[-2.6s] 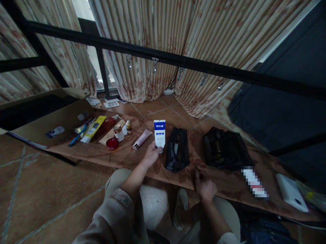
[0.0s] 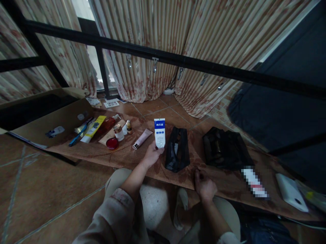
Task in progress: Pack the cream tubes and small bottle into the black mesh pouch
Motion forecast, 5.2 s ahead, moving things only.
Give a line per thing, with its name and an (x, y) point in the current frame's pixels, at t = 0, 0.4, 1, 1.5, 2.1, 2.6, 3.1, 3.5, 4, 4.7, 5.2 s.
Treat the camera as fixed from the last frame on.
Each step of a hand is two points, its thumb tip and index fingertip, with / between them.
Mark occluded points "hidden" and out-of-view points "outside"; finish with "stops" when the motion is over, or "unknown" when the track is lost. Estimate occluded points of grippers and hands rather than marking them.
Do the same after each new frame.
left hand: (164, 149)/(164, 142) (165, 149)/(164, 143) (165, 149)/(164, 143) (164, 150)/(164, 144) (166, 145)/(161, 141) (152, 137)/(167, 142) (152, 137)/(167, 140) (153, 137)/(165, 139) (154, 137)/(166, 140) (154, 138)/(165, 141) (156, 140)/(166, 143)

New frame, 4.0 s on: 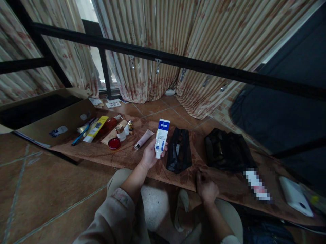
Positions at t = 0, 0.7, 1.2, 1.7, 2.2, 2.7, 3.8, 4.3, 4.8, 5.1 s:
white and blue cream tube: (162, 137) (163, 138) (164, 139) (164, 141) (164, 141) (163, 140) (161, 139) (155, 141) (158, 150) (157, 155)
left hand: (156, 138)/(168, 141) (156, 139)/(167, 142) (158, 141)/(168, 144) (161, 143)/(166, 146) (163, 144)/(164, 149) (163, 144)/(163, 150) (168, 147)/(164, 145) (156, 141)/(160, 144) (161, 149)/(159, 151) (160, 158)/(159, 159)

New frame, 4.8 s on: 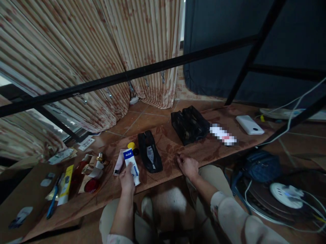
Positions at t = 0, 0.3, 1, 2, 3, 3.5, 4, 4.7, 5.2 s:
white and blue cream tube: (131, 165) (134, 169) (142, 168) (134, 166) stops
left hand: (133, 163)/(134, 166) (137, 171)/(139, 171) (148, 178)/(145, 179) (144, 181)/(140, 178) stops

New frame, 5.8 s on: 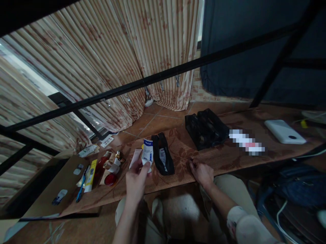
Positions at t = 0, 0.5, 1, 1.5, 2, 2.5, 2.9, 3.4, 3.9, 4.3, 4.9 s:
white and blue cream tube: (148, 153) (159, 153) (164, 160) (163, 155) stops
pink cream tube with silver cap: (135, 157) (135, 157) (135, 157) (135, 157) (135, 157) (132, 159) (128, 151) (131, 152) (135, 151) stops
left hand: (148, 163)/(147, 161) (165, 151)/(163, 158) (168, 153)/(168, 155) (151, 156)/(151, 153) (135, 166)/(134, 162) (135, 164)/(132, 161) (128, 152)/(137, 152) (129, 152)/(141, 150) (133, 152)/(143, 151) stops

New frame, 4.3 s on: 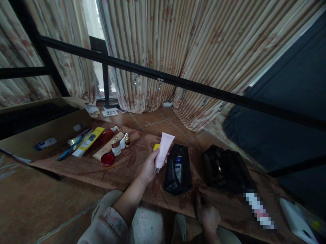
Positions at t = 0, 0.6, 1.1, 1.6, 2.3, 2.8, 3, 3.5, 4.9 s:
pink cream tube with silver cap: (164, 150) (162, 150) (162, 150) (162, 150) (162, 150) (161, 150) (160, 150) (156, 151) (152, 155)
left hand: (159, 149)/(168, 154) (157, 148)/(166, 152) (157, 148)/(165, 152) (157, 148)/(165, 153) (158, 149)/(165, 151) (158, 150)/(165, 153) (158, 150)/(163, 153) (162, 152)/(159, 152) (150, 151)/(150, 150)

